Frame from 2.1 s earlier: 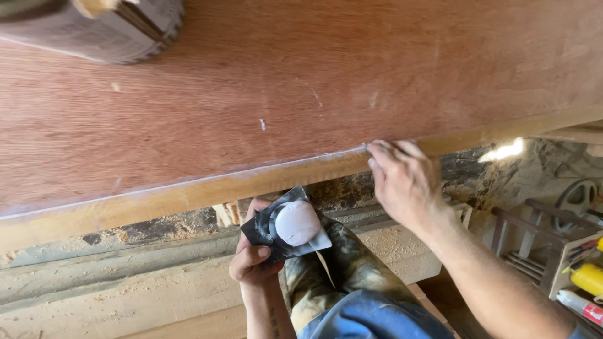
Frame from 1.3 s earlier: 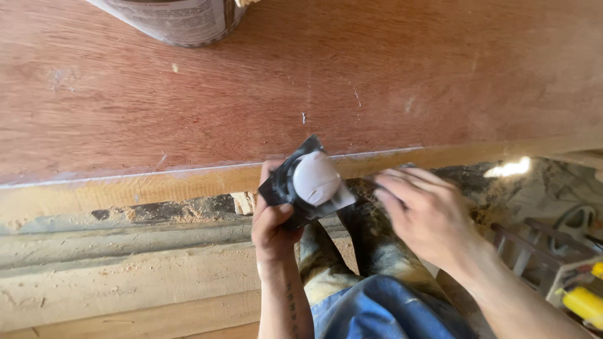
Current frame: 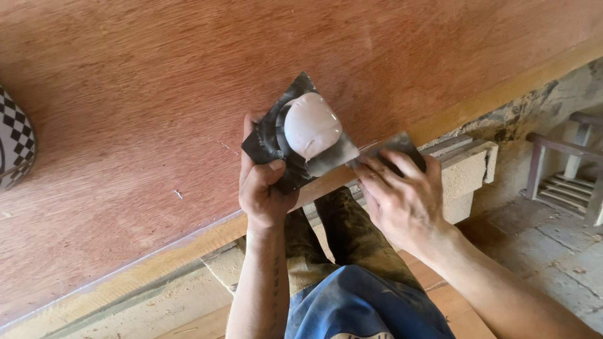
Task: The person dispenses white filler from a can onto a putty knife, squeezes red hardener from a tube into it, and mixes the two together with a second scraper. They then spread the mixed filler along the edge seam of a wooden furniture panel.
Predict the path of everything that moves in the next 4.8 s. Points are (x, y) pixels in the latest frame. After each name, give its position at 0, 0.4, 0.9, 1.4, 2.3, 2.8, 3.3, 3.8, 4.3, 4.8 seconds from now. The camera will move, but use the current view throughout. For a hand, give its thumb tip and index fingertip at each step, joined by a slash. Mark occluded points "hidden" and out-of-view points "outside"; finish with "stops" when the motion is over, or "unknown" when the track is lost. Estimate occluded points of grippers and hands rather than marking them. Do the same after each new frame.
metal putty knife with filler blob: (301, 133) (306, 151) (329, 168) (359, 162) (371, 171) (318, 218) (287, 239) (272, 238) (390, 159) (456, 98)
flat dark metal scraper: (388, 156) (414, 139) (441, 131) (481, 105) (505, 88) (450, 120) (398, 138) (392, 189) (517, 77) (535, 76)
left hand: (273, 168)/(280, 116) (276, 183)/(287, 132) (304, 197)/(312, 154) (335, 184)/(340, 148) (348, 185)/(348, 162) (288, 236)/(297, 208) (255, 264)/(266, 225) (259, 268)/(256, 242) (370, 180)/(365, 139) (445, 114)/(437, 88)
right hand: (361, 181)/(358, 169) (384, 163)/(379, 153) (419, 152)/(413, 140) (455, 133)/(451, 120) (475, 116)/(472, 103) (437, 135)/(431, 126) (385, 151)/(377, 143) (393, 197)/(388, 188) (482, 105)/(487, 90) (498, 106)/(508, 89)

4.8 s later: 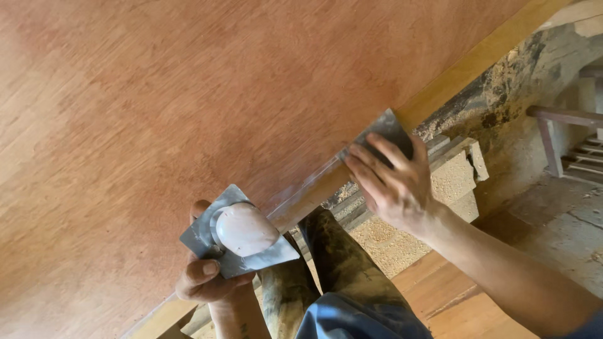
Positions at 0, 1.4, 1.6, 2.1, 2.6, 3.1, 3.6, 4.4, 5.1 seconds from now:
metal putty knife with filler blob: (237, 234) (208, 174) (235, 169) (337, 127) (386, 101) (426, 65) (430, 62) (416, 2) (414, 4)
flat dark metal scraper: (379, 143) (383, 164) (415, 120) (444, 88) (477, 56) (544, 47) (498, 89) (502, 88) (491, 49)
left hand: (205, 270)/(213, 231) (162, 200)/(187, 159) (190, 196)/(213, 153) (305, 151)/(312, 109) (358, 120)/(361, 90) (396, 80)/(413, 45) (402, 57)/(423, 27) outside outside
right hand: (354, 178)/(350, 166) (347, 187)/(342, 176) (385, 151)/(379, 137) (410, 126)/(412, 110) (448, 105)/(445, 82) (518, 105)/(515, 83) (471, 136)/(467, 119) (509, 102)/(494, 91) (453, 92)/(453, 82)

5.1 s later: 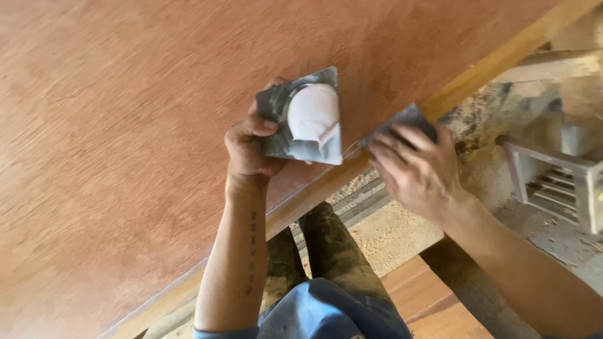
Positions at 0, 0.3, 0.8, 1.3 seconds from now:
metal putty knife with filler blob: (301, 117) (301, 115) (301, 116) (307, 96)
flat dark metal scraper: (401, 131) (423, 118) (444, 102) (464, 84)
left hand: (268, 111)/(299, 70) (265, 119)/(294, 80) (265, 118)/(290, 78) (286, 66)/(309, 24)
right hand: (370, 164)/(370, 155) (392, 147)/(393, 139) (416, 126)/(417, 115) (432, 109)/(430, 98)

